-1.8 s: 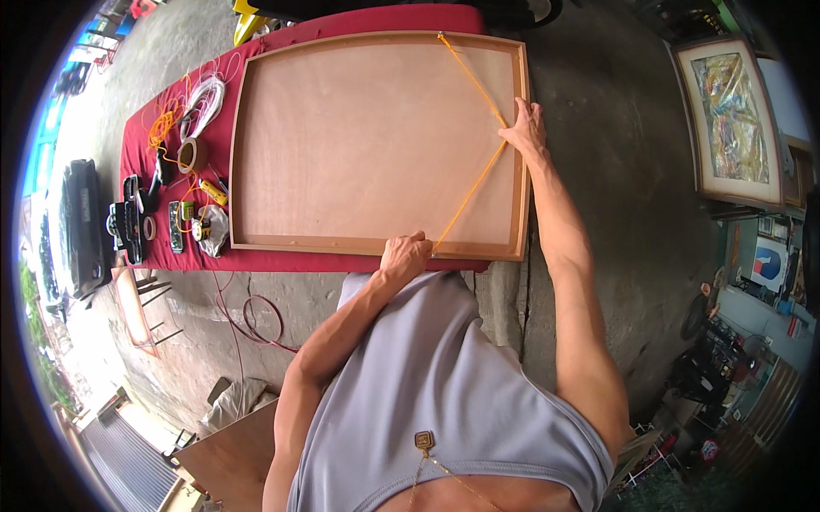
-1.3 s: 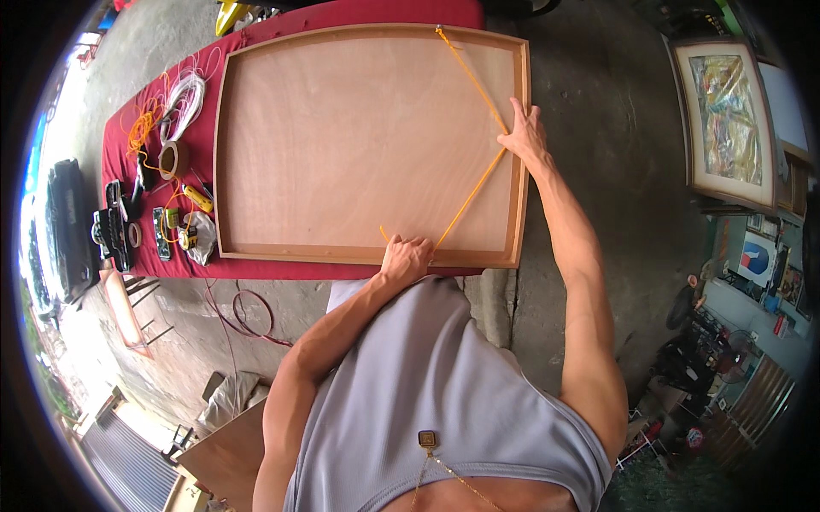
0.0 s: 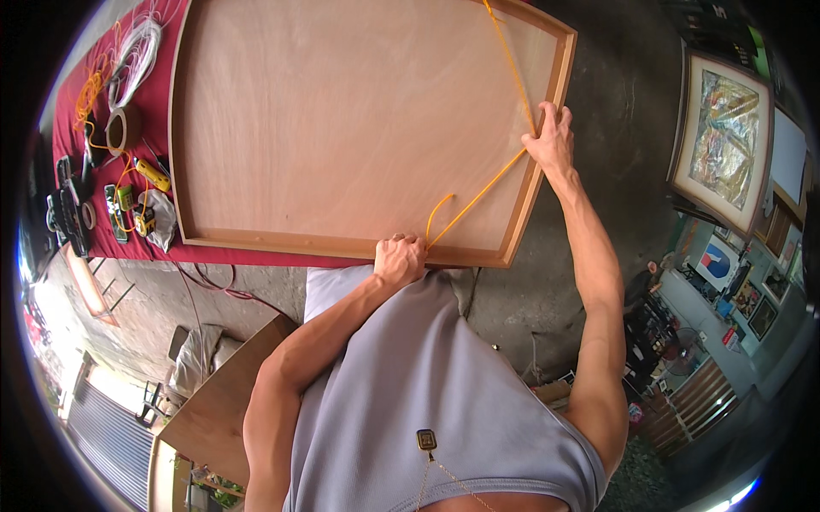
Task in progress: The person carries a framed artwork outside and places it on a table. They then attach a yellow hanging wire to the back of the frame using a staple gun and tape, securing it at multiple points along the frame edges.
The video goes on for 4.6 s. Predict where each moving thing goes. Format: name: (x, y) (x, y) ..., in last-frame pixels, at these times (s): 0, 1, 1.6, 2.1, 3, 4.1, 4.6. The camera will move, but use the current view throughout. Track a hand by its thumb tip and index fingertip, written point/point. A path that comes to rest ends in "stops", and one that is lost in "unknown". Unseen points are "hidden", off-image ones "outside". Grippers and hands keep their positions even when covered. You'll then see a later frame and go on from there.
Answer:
yellow hanging cord: (530, 128) (527, 124) (512, 153) (489, 149) (469, 135) (482, 121) (497, 139)
left hand: (423, 255)/(418, 248) (420, 248)/(418, 239) (415, 239)/(414, 230) (413, 240)/(412, 231) (405, 229)/(401, 226) (402, 221)/(400, 220) (420, 217)/(414, 222)
right hand: (534, 133)/(544, 104) (506, 144)/(508, 123) (448, 237)/(448, 239) (433, 225)/(432, 218) (402, 244)/(410, 226) (415, 258)/(421, 254) (435, 283)/(437, 283)

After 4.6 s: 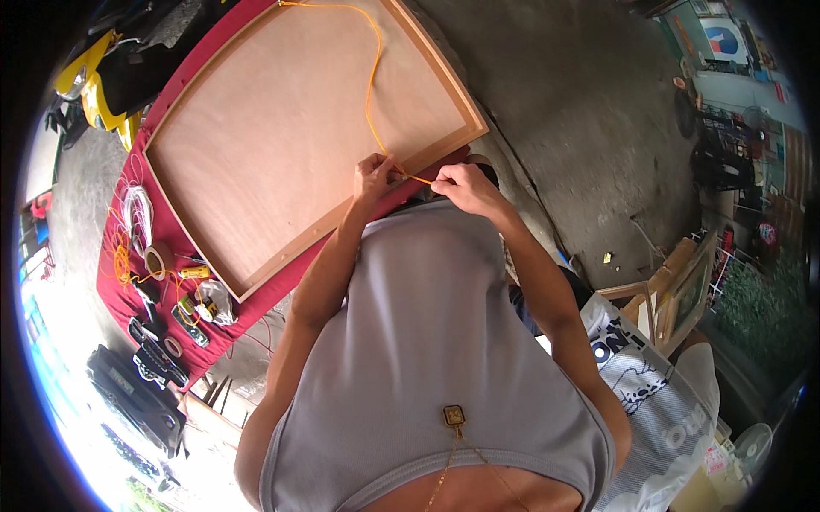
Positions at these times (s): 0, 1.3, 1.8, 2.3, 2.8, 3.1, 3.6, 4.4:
yellow hanging cord: (378, 55) (355, 64) (336, 69) (305, 87) (302, 94) stops
left hand: (392, 155)/(395, 164) (387, 168)/(381, 170) (382, 173)/(385, 173) (390, 176)/(390, 175) (395, 171)/(394, 168) (397, 167)/(395, 165) (396, 162)/(396, 160) (379, 136)/(387, 134)
right hand: (431, 186)/(439, 188) (402, 175)/(402, 169) (396, 178)/(396, 175) (401, 167)/(402, 158) (404, 166)/(406, 163) (405, 164)/(407, 161) (404, 161)/(406, 159) (408, 160)/(404, 154)

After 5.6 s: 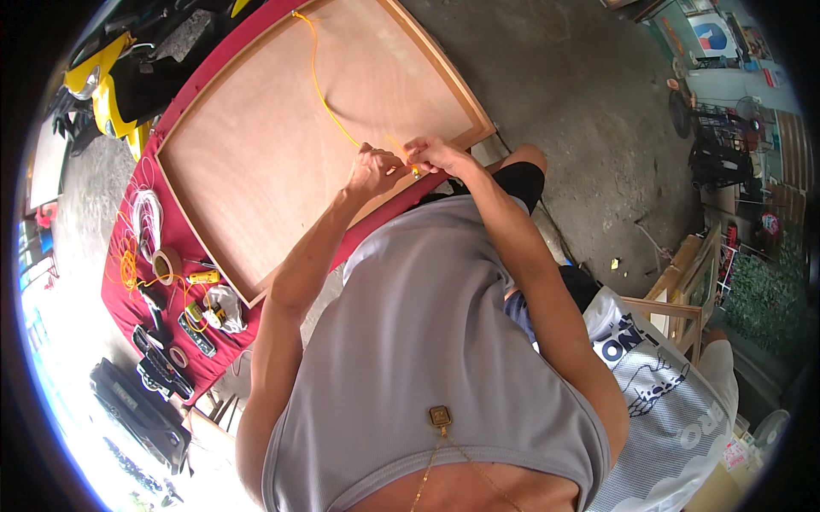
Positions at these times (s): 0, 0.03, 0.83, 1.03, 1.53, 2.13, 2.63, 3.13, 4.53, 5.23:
yellow hanging cord: (323, 101) (323, 102) (322, 110) (323, 107) (309, 112) (324, 97) (321, 103) (317, 99) (326, 98) (337, 98)
left hand: (406, 173)/(398, 173) (406, 174)/(398, 174) (398, 173)/(395, 178) (398, 175)/(396, 182) (394, 174)/(394, 174) (388, 184)/(392, 179) stops
right hand: (412, 157)/(407, 150) (413, 155)/(408, 147) (413, 169)/(408, 162) (411, 170)/(409, 162) (404, 172)/(402, 163) (398, 156)/(395, 162) (392, 174)/(394, 170) (393, 178)/(395, 172) (392, 175)/(390, 168) (395, 172)/(398, 166)

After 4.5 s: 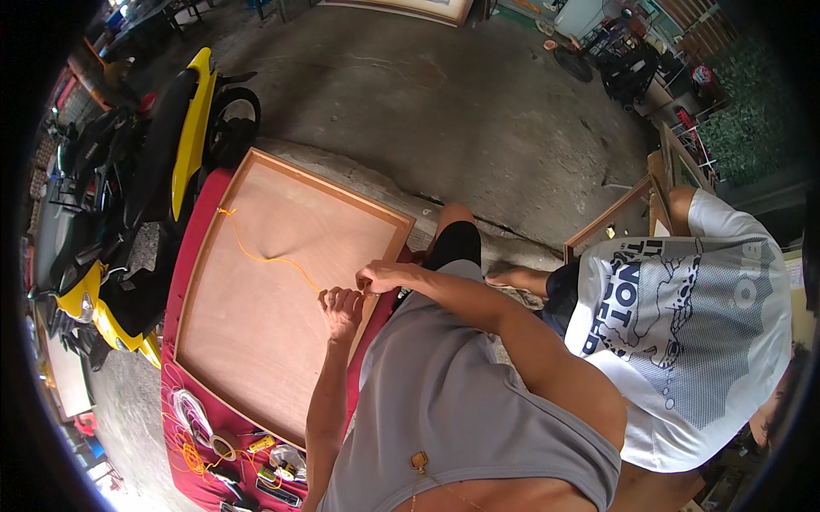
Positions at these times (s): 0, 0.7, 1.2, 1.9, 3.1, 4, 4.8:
yellow hanging cord: (282, 259) (290, 254) (293, 258) (287, 261) (298, 246) (281, 259) (296, 221)
left hand: (361, 295)/(356, 294) (367, 297)/(358, 293) (373, 294)/(369, 297) (371, 293)/(370, 299) (382, 281)/(376, 285) (366, 271)/(371, 275) (370, 267)/(369, 266)
right hand: (366, 291)/(361, 287) (367, 287)/(367, 281) (372, 287)/(371, 286) (376, 278)/(370, 278) (378, 271)/(376, 270) stops

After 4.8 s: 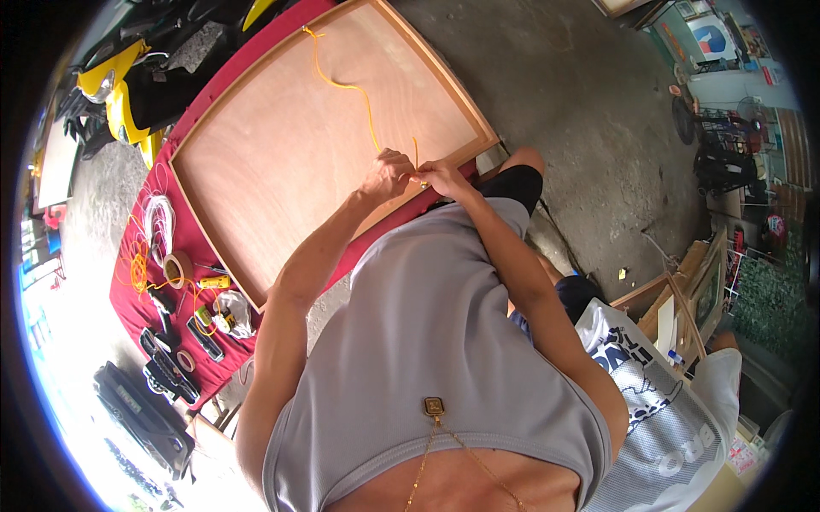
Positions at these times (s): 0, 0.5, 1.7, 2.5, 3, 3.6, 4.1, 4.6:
yellow hanging cord: (363, 90) (339, 115) (344, 117) (365, 106) (362, 118) (362, 106) (320, 122) (340, 100)
left hand: (409, 176)/(410, 175) (404, 187)/(402, 186) (383, 203)/(385, 201) (391, 194)/(385, 186) (371, 201)/(366, 205) (389, 175)/(390, 171) (389, 183)/(387, 185) (391, 172)/(389, 172)
right hand: (415, 177)/(415, 177) (416, 164)/(409, 165) (396, 200)/(394, 198) (399, 188)/(397, 180) (391, 206)/(391, 201) (395, 191)/(400, 189) (401, 182)/(402, 177) (400, 172)/(398, 166)

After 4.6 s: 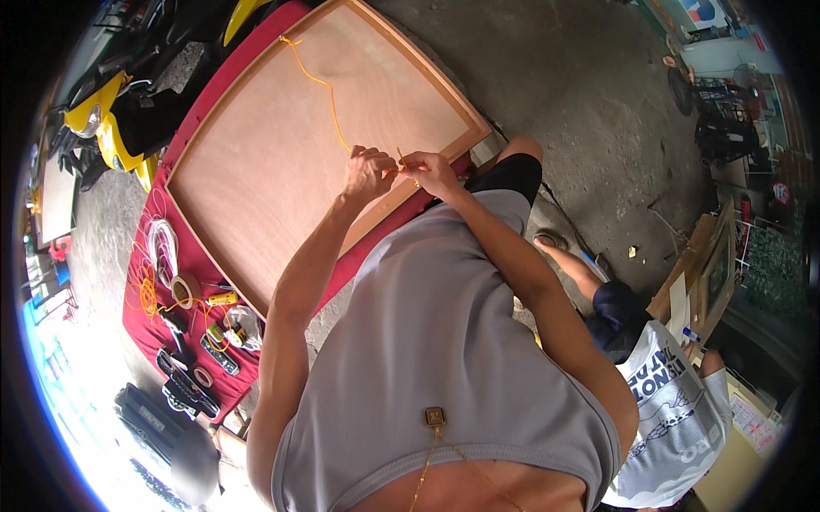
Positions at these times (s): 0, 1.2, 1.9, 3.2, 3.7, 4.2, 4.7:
yellow hanging cord: (333, 102) (324, 119) (318, 121) (321, 115) (344, 101) (342, 93) (346, 85)
left hand: (393, 172)/(391, 172) (403, 173)/(404, 170) (399, 176)/(397, 175) (390, 178)/(389, 174) (390, 183)/(389, 178) (371, 176)/(374, 157) (376, 169)/(372, 150)
right hand: (403, 170)/(400, 164) (408, 166)/(403, 162) (408, 168)/(409, 174) (397, 178)/(390, 168) (393, 177)/(390, 166) (386, 189)/(389, 180) (386, 178)/(387, 177)

